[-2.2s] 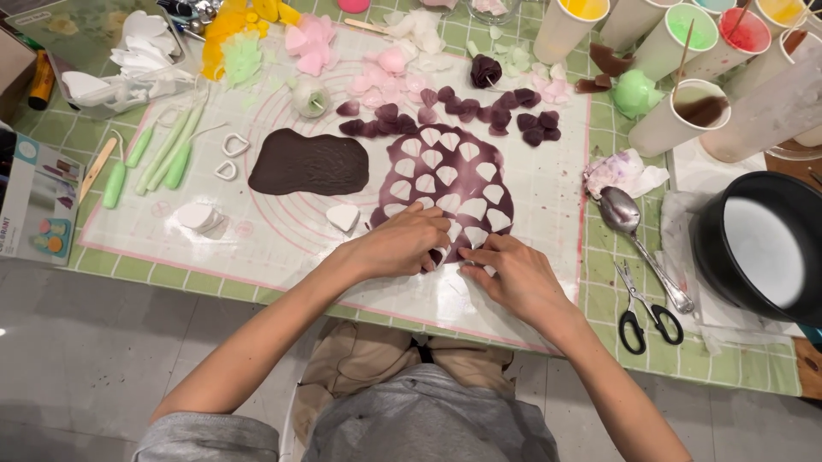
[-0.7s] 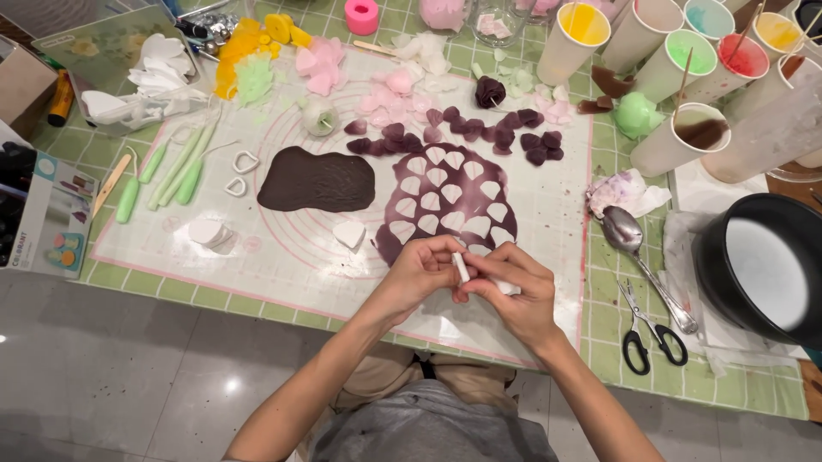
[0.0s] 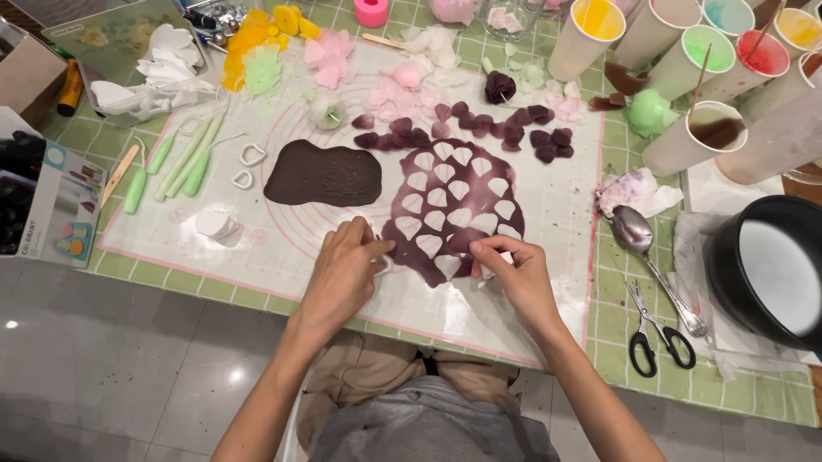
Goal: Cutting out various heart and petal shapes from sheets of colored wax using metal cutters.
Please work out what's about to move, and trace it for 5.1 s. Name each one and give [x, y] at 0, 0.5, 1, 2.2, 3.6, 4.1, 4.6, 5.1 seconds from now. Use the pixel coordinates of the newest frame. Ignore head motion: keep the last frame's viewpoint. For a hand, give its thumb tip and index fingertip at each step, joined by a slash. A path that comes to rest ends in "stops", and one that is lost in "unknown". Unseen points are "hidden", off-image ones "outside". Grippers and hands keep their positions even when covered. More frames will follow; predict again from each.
white petal mold, top half: [350, 231] [350, 231] [350, 231] [355, 227] [477, 252] [482, 248] [482, 247] [474, 247]
white petal mold, bottom half: [498, 262] [483, 251] [472, 256] [464, 245] [478, 248] [483, 240] [483, 239] [475, 241]
large purple wax petal: [462, 240] [458, 233] [472, 255] [465, 245] hidden hidden hidden hidden
left hand: [374, 267]/[391, 244] [446, 235]/[444, 238] [466, 254]/[458, 255] [359, 245]/[359, 221] [468, 256]/[474, 237] [480, 256]/[477, 217] [476, 244]/[477, 231] [461, 244]/[464, 228]
right hand: [474, 247]/[466, 251] [504, 226]/[470, 228] [493, 236]/[457, 237] [490, 227]/[453, 224] [476, 256]/[469, 240] [488, 251]/[474, 231] [490, 247]/[476, 225] [477, 251]/[468, 231]

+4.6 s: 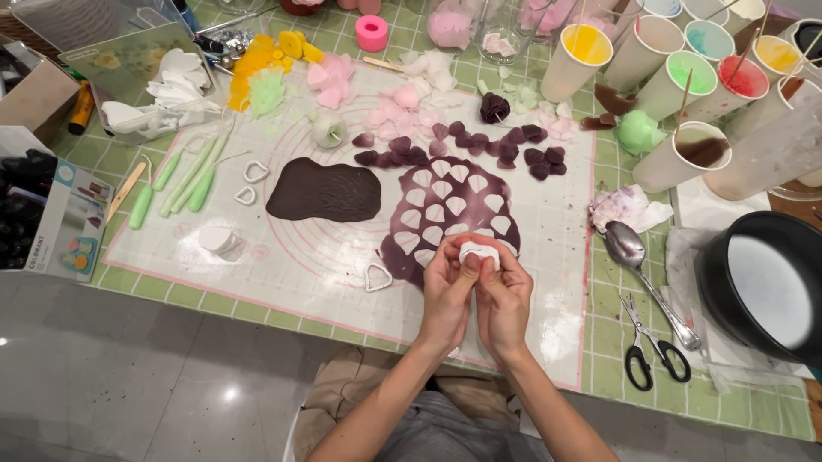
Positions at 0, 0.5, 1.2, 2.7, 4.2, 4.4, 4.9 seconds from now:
white petal mold, top half: [479, 255] [471, 256] [477, 255] [362, 262] [353, 241] stops
white petal mold, bottom half: [480, 249] [472, 251] [479, 248] [471, 248] [478, 240] [486, 234] [423, 257]
large purple wax petal: hidden hidden hidden [472, 247] [466, 241] [437, 194] [362, 153]
left hand: [474, 253]/[475, 241] [459, 254]/[462, 239] [476, 260]/[469, 235] [387, 254]/[367, 219] [460, 235]/[462, 225] [431, 187]/[430, 182] [361, 159]/[358, 147]
right hand: [487, 257]/[474, 236] [475, 261]/[466, 242] [490, 254]/[471, 234] [493, 241]/[464, 224] [490, 232]/[467, 232] [506, 219]/[475, 218] [403, 275]/[399, 261]

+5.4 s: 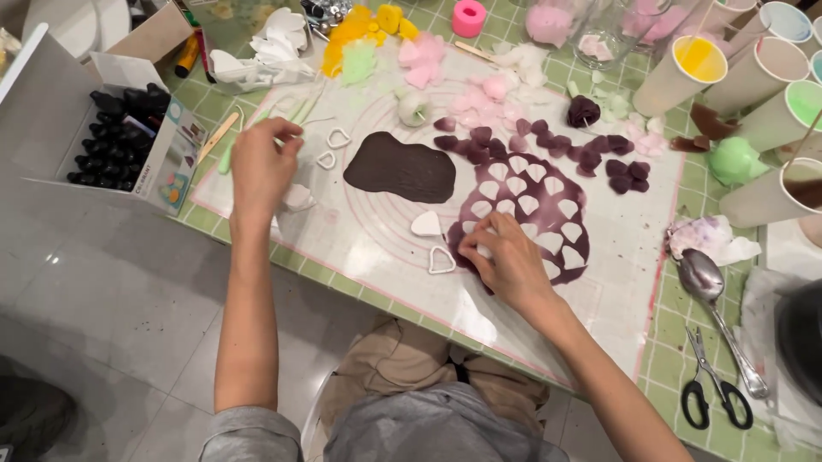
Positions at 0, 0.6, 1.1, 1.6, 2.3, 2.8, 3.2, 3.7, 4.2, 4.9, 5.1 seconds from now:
medium white petal cutter: [338, 137] [342, 132] [473, 258] [470, 257] [470, 253] [470, 252] [475, 250] [478, 259] [500, 222] [588, 226] [583, 229]
white petal mold, bottom half: [485, 249] [507, 213] [533, 270] [508, 262] hidden hidden hidden hidden [555, 244] [660, 244] [655, 245]
small purple wax petal: hidden hidden hidden hidden hidden hidden hidden hidden [502, 224] [594, 231] [591, 233]
left hand: [298, 140]/[297, 129] [349, 150]/[340, 131] [472, 276]/[475, 249] [467, 273]/[473, 248] [464, 257]/[460, 253] [465, 263]/[461, 253] [481, 266]/[477, 243] [481, 270]/[488, 248] [505, 229]/[509, 210] [599, 232]/[599, 213] [589, 232]/[593, 221]
right hand: [465, 253]/[467, 244] [481, 214]/[482, 209] [507, 270]/[505, 251] [479, 273]/[484, 246] [475, 267]/[478, 247] [476, 269]/[478, 248] [488, 278]/[490, 239] [486, 283]/[489, 247] [559, 227]/[530, 222] [598, 249]/[611, 223] [592, 254]/[601, 229]

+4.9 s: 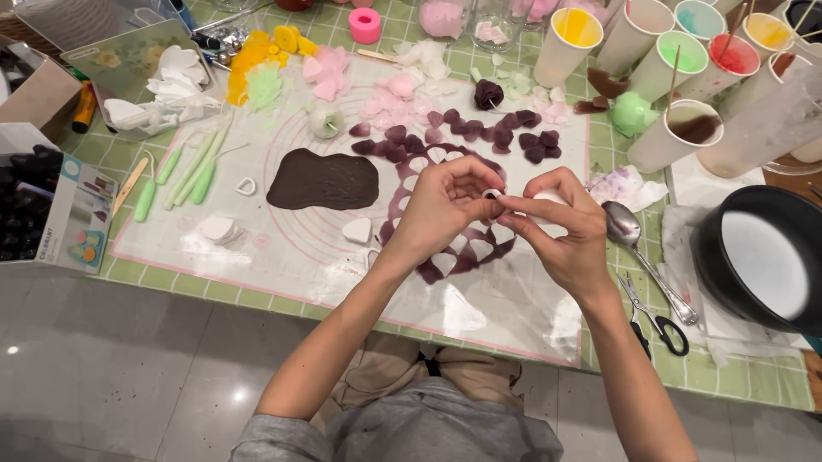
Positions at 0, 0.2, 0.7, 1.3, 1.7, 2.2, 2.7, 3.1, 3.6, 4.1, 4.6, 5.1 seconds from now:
medium white petal cutter: [492, 201] [490, 205] [481, 202] [355, 237] stops
white petal mold, bottom half: [550, 205] [546, 207] [566, 215] [532, 259] [560, 245] [566, 239] [567, 241] [574, 274] [577, 272] stops
small purple wax petal: [495, 205] [495, 208] [523, 199] [509, 233] [565, 247] [566, 244] [564, 244] [577, 274] [579, 271] stops
purple wax sheet with petal-shaped holes: [448, 209] [448, 209] [448, 209] [448, 209] [448, 209] [448, 209] [448, 209] [448, 209] [448, 209] [459, 206] [465, 201] [454, 193]
left hand: [502, 205]/[498, 188] [497, 207]/[498, 195] [483, 196]/[501, 185] [475, 233]/[469, 216] [561, 250]/[550, 245] [557, 237]/[550, 232] [558, 236]/[547, 225] [482, 257]/[477, 210] [465, 267]/[464, 247] [464, 257]/[472, 246] [445, 248]/[451, 239] [430, 288]/[438, 250]
right hand: [503, 221]/[505, 195] [499, 227]/[498, 202] [534, 208]/[530, 209] [523, 244]/[510, 245] [579, 239]/[543, 231] [587, 234]/[554, 219] [574, 240]/[553, 223] [578, 271]/[578, 257] [527, 260]/[527, 237] [493, 259]/[493, 251] [476, 260]/[484, 254] [516, 171]/[515, 172]

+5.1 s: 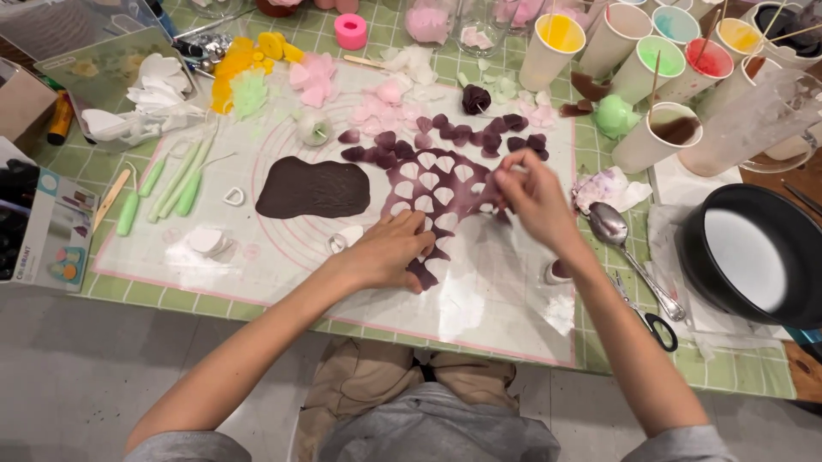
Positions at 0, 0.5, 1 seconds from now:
purple wax sheet with petal-shaped holes: [438, 201] [448, 209] [458, 190]
left hand: [418, 296]/[424, 258] [420, 285]/[420, 263] [436, 181]/[424, 182]
right hand: [498, 179]/[498, 180] [488, 219]/[487, 219] [482, 229]/[491, 209]

